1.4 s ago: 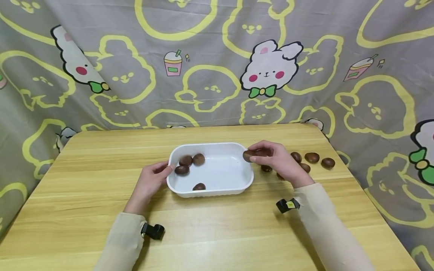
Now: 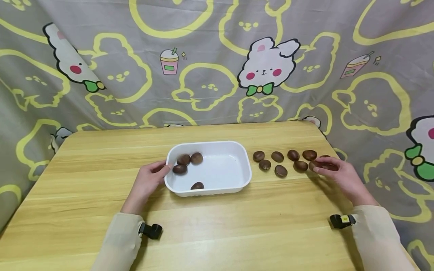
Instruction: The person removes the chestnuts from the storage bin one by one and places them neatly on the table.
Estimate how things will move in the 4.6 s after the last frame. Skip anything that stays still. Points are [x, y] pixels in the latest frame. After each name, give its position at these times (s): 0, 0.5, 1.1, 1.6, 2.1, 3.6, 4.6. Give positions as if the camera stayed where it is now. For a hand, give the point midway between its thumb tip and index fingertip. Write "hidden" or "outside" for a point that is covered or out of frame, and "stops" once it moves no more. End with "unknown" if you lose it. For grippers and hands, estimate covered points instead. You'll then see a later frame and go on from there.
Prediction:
brown chestnut: [314, 166] [314, 172] stops
brown chestnut: [197, 186] [197, 186] [197, 186] [197, 186] [197, 186] [197, 185] [201, 173]
right hand: [318, 165] [318, 170] [319, 168] [293, 150] [227, 164] [195, 188] [199, 172]

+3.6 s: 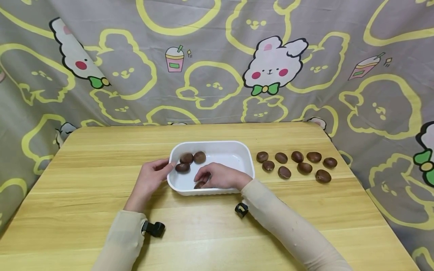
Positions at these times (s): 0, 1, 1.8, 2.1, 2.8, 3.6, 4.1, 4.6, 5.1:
brown chestnut: [200, 184] [204, 173] [236, 158] [248, 159] [271, 175] [271, 185] stops
right hand: [198, 188] [203, 172] [236, 157] [249, 158] [273, 174] [272, 184] [273, 184] [273, 175] [246, 155]

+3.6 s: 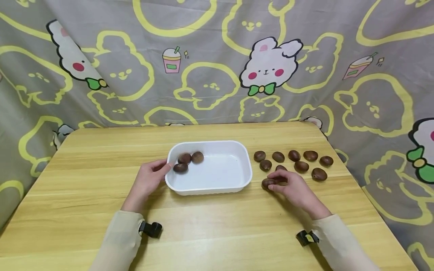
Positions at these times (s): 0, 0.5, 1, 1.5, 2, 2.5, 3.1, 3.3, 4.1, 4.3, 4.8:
brown chestnut: [197, 157] [197, 157] [197, 157] [197, 157] [197, 157] [197, 157] [199, 160] [198, 165] [201, 162] [204, 161] [220, 156]
right hand: [270, 183] [270, 183] [270, 174] [243, 154] [206, 151] [195, 157] [197, 161] [197, 165] [200, 163] [202, 161] [219, 155]

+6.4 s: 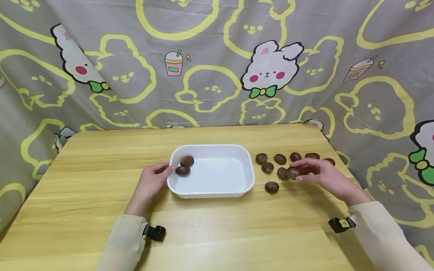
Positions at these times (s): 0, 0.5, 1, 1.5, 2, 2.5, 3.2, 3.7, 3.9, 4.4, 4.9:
brown chestnut: [293, 173] [302, 185] stops
right hand: [294, 172] [303, 184] [303, 185] [303, 172] [255, 157] [210, 164] [181, 171] [180, 175] stops

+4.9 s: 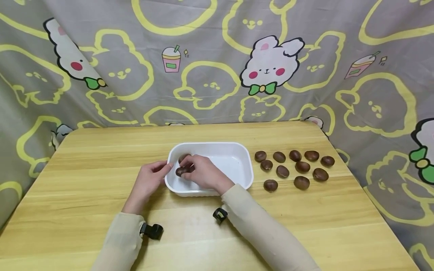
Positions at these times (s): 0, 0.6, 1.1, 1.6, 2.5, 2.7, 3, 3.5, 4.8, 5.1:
brown chestnut: [182, 172] [195, 165] [206, 160] [220, 156] [244, 153] [248, 151] [251, 151] [267, 151] [330, 162] [335, 170]
right hand: [180, 173] [194, 166] [206, 161] [220, 157] [245, 153] [250, 152] [254, 151] [268, 152] [335, 165] [341, 170]

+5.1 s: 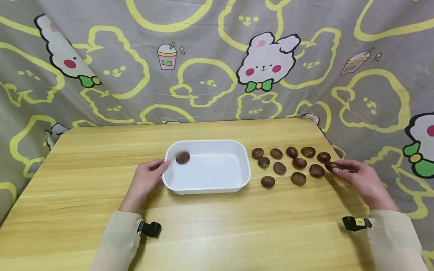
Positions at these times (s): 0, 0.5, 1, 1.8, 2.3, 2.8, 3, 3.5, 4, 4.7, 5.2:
right hand: [337, 166] [337, 172] [336, 174] [337, 163] [283, 140] [221, 147] [203, 149] [186, 158] [184, 162] [186, 164] [185, 168]

